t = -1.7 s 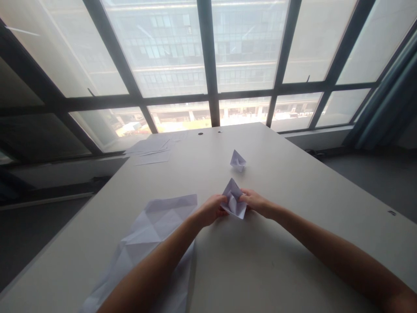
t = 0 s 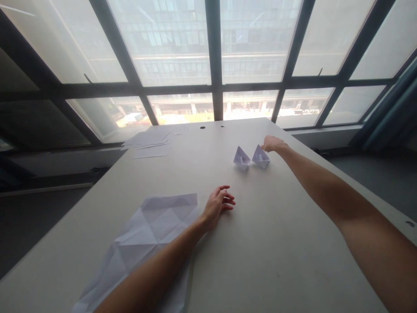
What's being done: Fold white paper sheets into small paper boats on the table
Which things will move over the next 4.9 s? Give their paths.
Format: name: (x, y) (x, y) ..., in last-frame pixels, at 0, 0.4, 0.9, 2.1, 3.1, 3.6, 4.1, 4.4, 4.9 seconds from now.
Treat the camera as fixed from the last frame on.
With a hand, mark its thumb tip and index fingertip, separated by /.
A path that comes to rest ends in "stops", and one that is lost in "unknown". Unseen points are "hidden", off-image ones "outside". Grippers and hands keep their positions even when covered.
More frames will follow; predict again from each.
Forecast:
creased white paper sheet: (150, 245) (150, 245) (150, 245) (191, 244) (236, 223) (240, 227) (244, 228) (242, 220) (250, 208)
left hand: (228, 191)/(230, 187) (228, 191)/(232, 190) (221, 190)/(222, 199) (182, 198)/(188, 195) (211, 193)/(213, 183) (240, 215)/(240, 195) (241, 234)/(242, 197) (240, 222)/(243, 207) (227, 191)/(224, 187)

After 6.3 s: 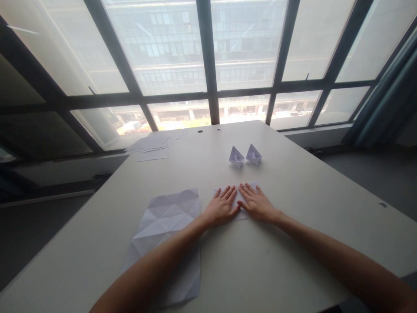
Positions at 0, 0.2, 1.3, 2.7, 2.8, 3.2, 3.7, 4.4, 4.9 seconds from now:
creased white paper sheet: (238, 202) (239, 201) (240, 206) (239, 221) (240, 223) (247, 221) (242, 208) (243, 205) (238, 202)
left hand: (239, 207)/(238, 190) (237, 207)/(233, 188) (242, 214)/(241, 190) (238, 207)/(241, 190) (238, 211)/(243, 191) (238, 223)/(243, 197) (235, 211)/(234, 188) (232, 204)/(235, 193) (227, 189)/(226, 198)
right hand: (238, 203)/(239, 187) (242, 198)/(245, 184) (242, 202)/(240, 186) (243, 209)/(235, 202) (245, 202)/(238, 199) (248, 194)/(243, 194) (247, 211)/(241, 188) (247, 203)/(242, 194) (248, 193)/(250, 196)

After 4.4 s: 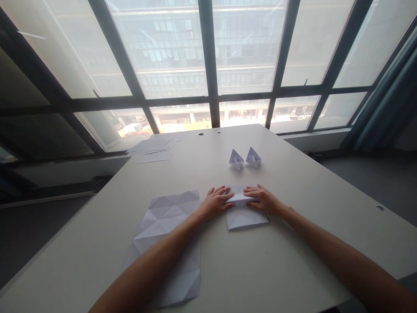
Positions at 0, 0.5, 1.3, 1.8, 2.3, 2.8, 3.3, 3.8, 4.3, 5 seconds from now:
creased white paper sheet: (243, 207) (238, 203) (242, 205) (237, 202) stops
left hand: (233, 205)/(235, 195) (227, 190)/(226, 199) (239, 210)/(242, 198) (238, 207)/(233, 191) (231, 200)/(226, 187) (237, 207)/(238, 193) (240, 208)/(238, 192) (231, 200)/(226, 187) (233, 201)/(235, 187) (237, 204)/(234, 189)
right hand: (247, 205)/(242, 196) (248, 194)/(250, 198) (248, 195)/(247, 186) (239, 207)/(239, 192) (239, 208)/(241, 191) (246, 202)/(246, 188) (240, 208)/(237, 192) (243, 206)/(240, 191) (245, 206)/(239, 192) (248, 198)/(244, 186)

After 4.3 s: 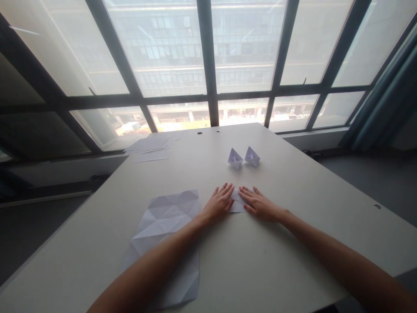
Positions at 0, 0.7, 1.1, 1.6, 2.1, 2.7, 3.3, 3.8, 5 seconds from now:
creased white paper sheet: (237, 201) (239, 201) (238, 199) (239, 197) (251, 200) (249, 201) (239, 208) (245, 205) (239, 210)
left hand: (232, 200)/(234, 186) (236, 203)/(234, 188) (225, 193)/(224, 187) (224, 189)/(226, 196) (229, 190)/(235, 190) (229, 194)/(230, 196) (238, 208)/(241, 195) (239, 211)/(241, 195) (234, 201)/(238, 198)
right hand: (244, 205)/(238, 191) (248, 197)/(243, 185) (244, 203)/(242, 189) (243, 210)/(240, 193) (253, 186)/(255, 194) (263, 194)/(263, 194) (245, 205)/(238, 195) (254, 192)/(256, 182) (250, 208)/(237, 204)

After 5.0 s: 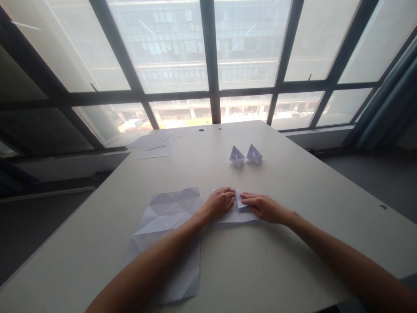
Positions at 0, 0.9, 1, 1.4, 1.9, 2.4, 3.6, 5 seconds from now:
left hand: (235, 199)/(239, 196) (233, 198)/(235, 187) (233, 198)/(236, 188) (236, 205)/(237, 190) (236, 205)/(238, 189) (237, 205)/(238, 189) (238, 204)/(235, 188) (239, 203)/(240, 208)
right hand: (251, 206)/(238, 203) (246, 225)/(240, 199) (246, 225)/(240, 198) (256, 208)/(253, 196) (240, 214)/(235, 194) (258, 196)/(253, 191) (244, 208)/(235, 197) (247, 204)/(239, 193)

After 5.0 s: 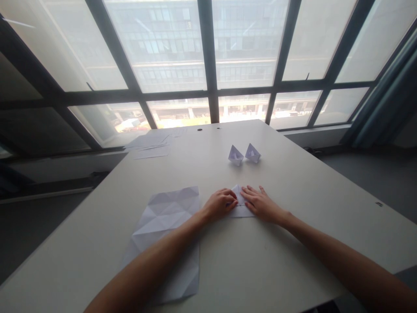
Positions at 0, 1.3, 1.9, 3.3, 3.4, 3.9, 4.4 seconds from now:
left hand: (237, 202)/(239, 207) (234, 207)/(243, 203) (232, 202)/(239, 196) (221, 190)/(225, 189) (222, 192)/(226, 187) (223, 189)/(223, 191) (227, 194)/(235, 190)
right hand: (246, 203)/(238, 192) (247, 203)/(237, 194) (244, 208)/(236, 207) (243, 207)/(238, 205) stops

